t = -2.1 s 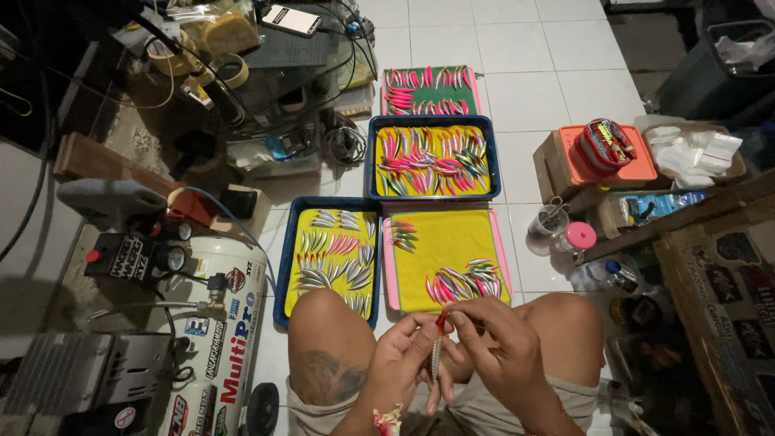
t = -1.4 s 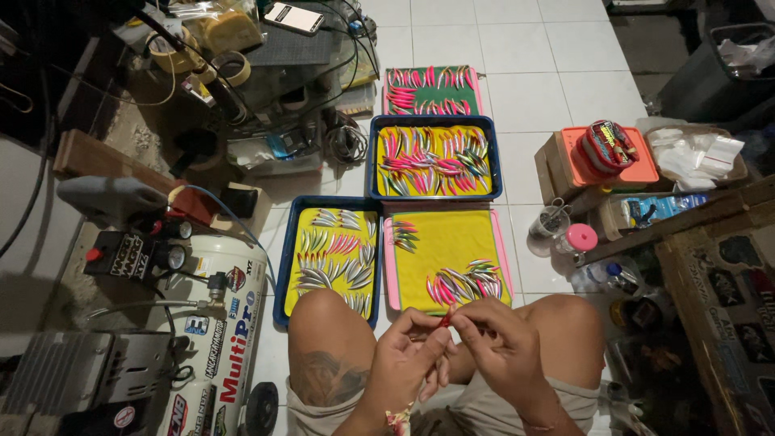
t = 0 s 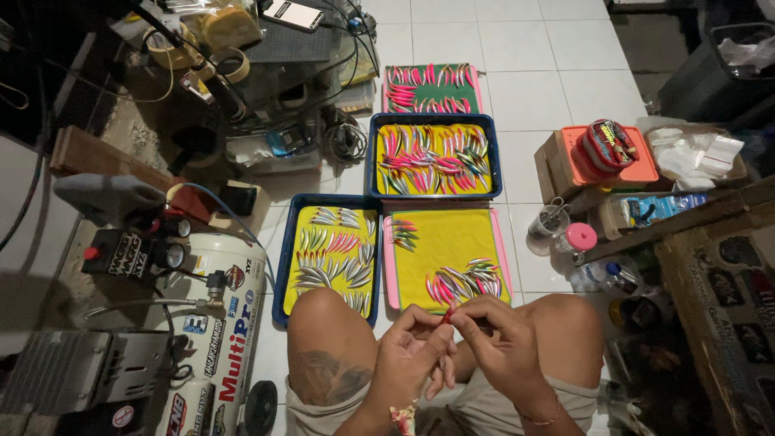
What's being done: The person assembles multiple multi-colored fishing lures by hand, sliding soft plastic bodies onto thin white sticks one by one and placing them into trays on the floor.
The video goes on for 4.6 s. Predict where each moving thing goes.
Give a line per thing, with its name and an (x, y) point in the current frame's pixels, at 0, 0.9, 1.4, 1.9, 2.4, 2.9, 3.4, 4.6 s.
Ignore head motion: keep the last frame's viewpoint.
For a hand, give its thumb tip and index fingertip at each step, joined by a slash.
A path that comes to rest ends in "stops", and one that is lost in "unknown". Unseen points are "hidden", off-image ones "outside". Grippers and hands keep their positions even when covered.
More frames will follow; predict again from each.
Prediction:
red-headed silver fishing lure: (444, 321) (429, 313) (420, 330) (409, 303) (411, 294) (414, 302) (412, 309) (435, 328)
slim craft knife: hidden hidden (468, 327) (466, 320) (475, 330) (480, 323) (486, 314) (506, 311)
strip of masking tape: hidden hidden hidden (440, 325) (434, 321) (434, 326) (441, 315) (456, 305)
left hand: (448, 330)/(440, 331) (431, 316)/(425, 321) (439, 330)/(429, 312) (423, 306)/(426, 305) (415, 302)/(410, 274) (422, 311)/(422, 293) (429, 315)/(424, 297) (439, 332)/(448, 321)
right hand: (455, 318)/(456, 321) (447, 316)/(446, 298) (446, 314)/(447, 305) (440, 316)/(442, 322) (439, 333)/(437, 323) (437, 323)/(437, 328) (448, 310)/(448, 315) (468, 298)/(462, 298)

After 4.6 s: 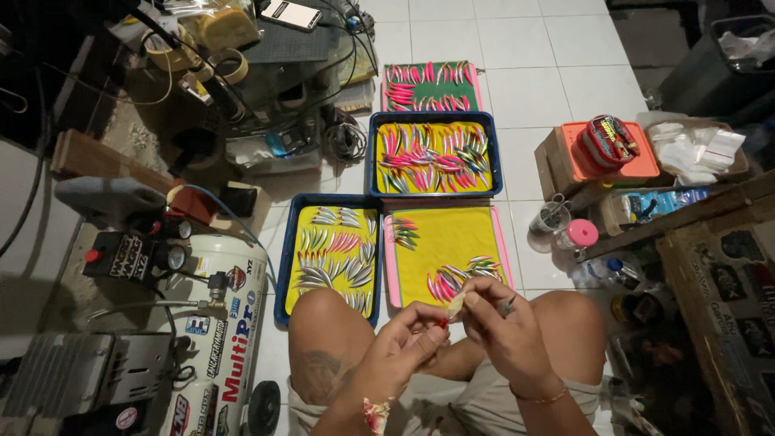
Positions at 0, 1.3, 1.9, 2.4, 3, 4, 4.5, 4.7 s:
red-headed silver fishing lure: (436, 326) (433, 356) (431, 358) (432, 355) (433, 355) (433, 352) (435, 347) (438, 346)
slim craft knife: (507, 308) (500, 360) (529, 318) (501, 325) (513, 311) (498, 333) (499, 318) (490, 337)
strip of masking tape: (457, 303) (458, 312) (482, 295) (460, 312) (471, 295) (459, 303) (459, 296) (450, 310)
left hand: (440, 329)/(449, 319) (431, 324)/(447, 340) (434, 329)/(446, 345) (435, 327)/(449, 340) (436, 325)/(450, 340) (430, 319)/(448, 333) stops
right hand: (469, 295)/(463, 296) (478, 326)/(473, 313) (500, 291)/(490, 292) (470, 306)/(464, 308) (479, 292)/(475, 293) (478, 304)/(469, 313) (473, 290)/(470, 304) (466, 310)/(463, 318)

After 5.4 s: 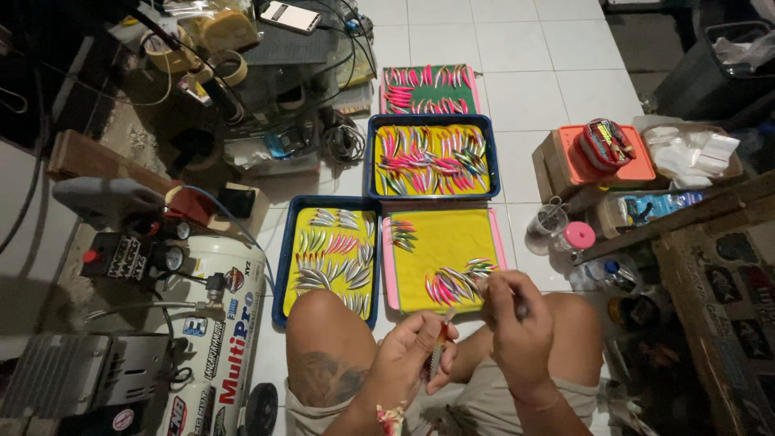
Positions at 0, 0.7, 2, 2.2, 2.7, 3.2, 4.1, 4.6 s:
red-headed silver fishing lure: (437, 351) (433, 354) (430, 312) (448, 320) stops
slim craft knife: (522, 309) (489, 333) (486, 360) (489, 345) (479, 362) (479, 363) (486, 360) (481, 357)
strip of masking tape: (480, 286) (449, 310) hidden hidden hidden hidden hidden hidden
left hand: (436, 322)/(452, 338) (439, 325)/(444, 328) (418, 302)/(420, 296) (430, 309)/(430, 302) (432, 311)/(426, 300) (411, 302)/(418, 311) (408, 301)/(413, 305) (422, 309)/(427, 313)
right hand: (498, 280)/(484, 289) (458, 307)/(451, 302) (460, 338)/(463, 304) (457, 329)/(444, 307) (449, 334)/(450, 311) (452, 332)/(452, 313) (461, 330)/(461, 307) (450, 336)/(446, 304)

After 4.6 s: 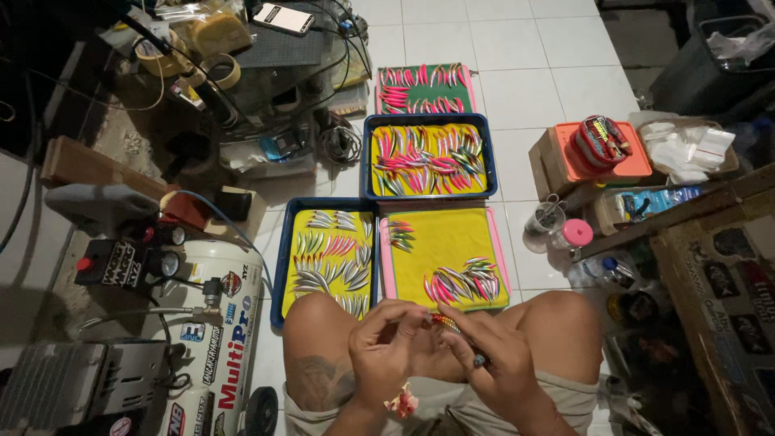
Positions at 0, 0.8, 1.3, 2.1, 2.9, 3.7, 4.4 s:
red-headed silver fishing lure: (446, 322) (445, 322) (448, 322) (438, 335) (444, 329) (444, 329) (428, 340)
slim craft knife: (478, 360) (473, 366) (481, 359) (483, 360) (484, 358) (477, 372) (502, 339)
left hand: (418, 312)/(423, 315) (418, 314)/(423, 315) (423, 321)/(408, 299) (415, 313)/(423, 323) (418, 320)/(421, 318) (430, 320)/(417, 315) (426, 321)/(434, 320)
right hand: (446, 339)/(442, 306) (449, 337)/(447, 309) (452, 335)/(444, 311) (446, 343)/(434, 326) (449, 344)/(437, 318) (445, 346)/(448, 323) (467, 317)/(462, 304)

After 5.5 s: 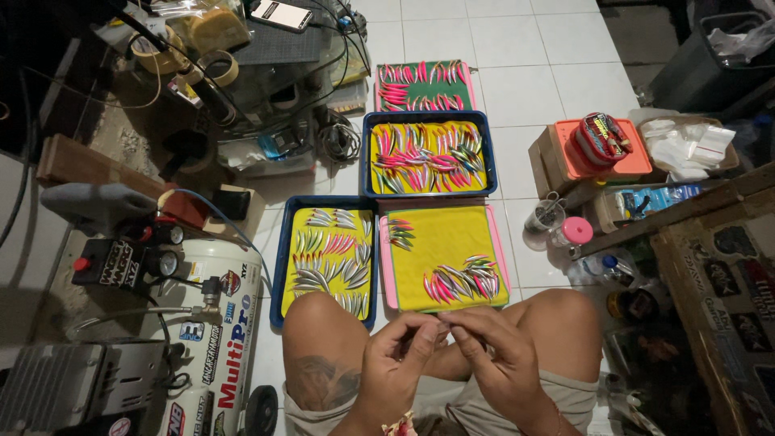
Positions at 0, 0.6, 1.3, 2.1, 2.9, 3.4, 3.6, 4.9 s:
slim craft knife: (490, 351) (495, 357) (504, 337) (492, 329) (505, 311) (486, 350) (484, 351) (486, 343)
left hand: (432, 330)/(442, 331) (436, 330)/(445, 336) (432, 317)/(438, 303) (444, 327)/(444, 320) (444, 329)/(442, 318) (444, 329)/(442, 313) (444, 330)/(443, 315) (430, 313)/(429, 308)
right hand: (455, 332)/(443, 316) (458, 338)/(448, 324) (470, 315)/(467, 318) (450, 313)/(445, 310) (481, 289)/(476, 294) (453, 329)/(444, 301) (453, 331)/(447, 304) (456, 326)/(449, 330)

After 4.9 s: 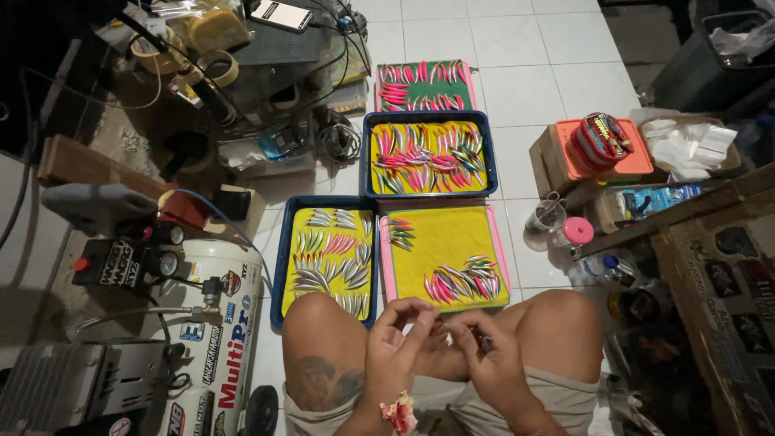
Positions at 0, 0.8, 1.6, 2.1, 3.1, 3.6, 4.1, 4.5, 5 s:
slim craft knife: (486, 344) (473, 371) (478, 349) (480, 352) (483, 347) (484, 349) (480, 354) (484, 349) (474, 358)
left hand: (429, 313)/(428, 309) (426, 314)/(427, 310) (424, 315)/(422, 314) (433, 322)/(425, 321) (427, 320)/(424, 317) (416, 315)/(411, 328) (410, 316)/(423, 324) (434, 324)/(430, 323) (412, 315)/(419, 312)
right hand: (455, 326)/(448, 331) (444, 336)/(449, 317) (441, 337)/(434, 329) (441, 339)/(430, 332) (442, 335)/(431, 330) (443, 337)/(432, 333) (441, 343)/(433, 339) (444, 341)/(438, 326) (441, 341)/(429, 316)

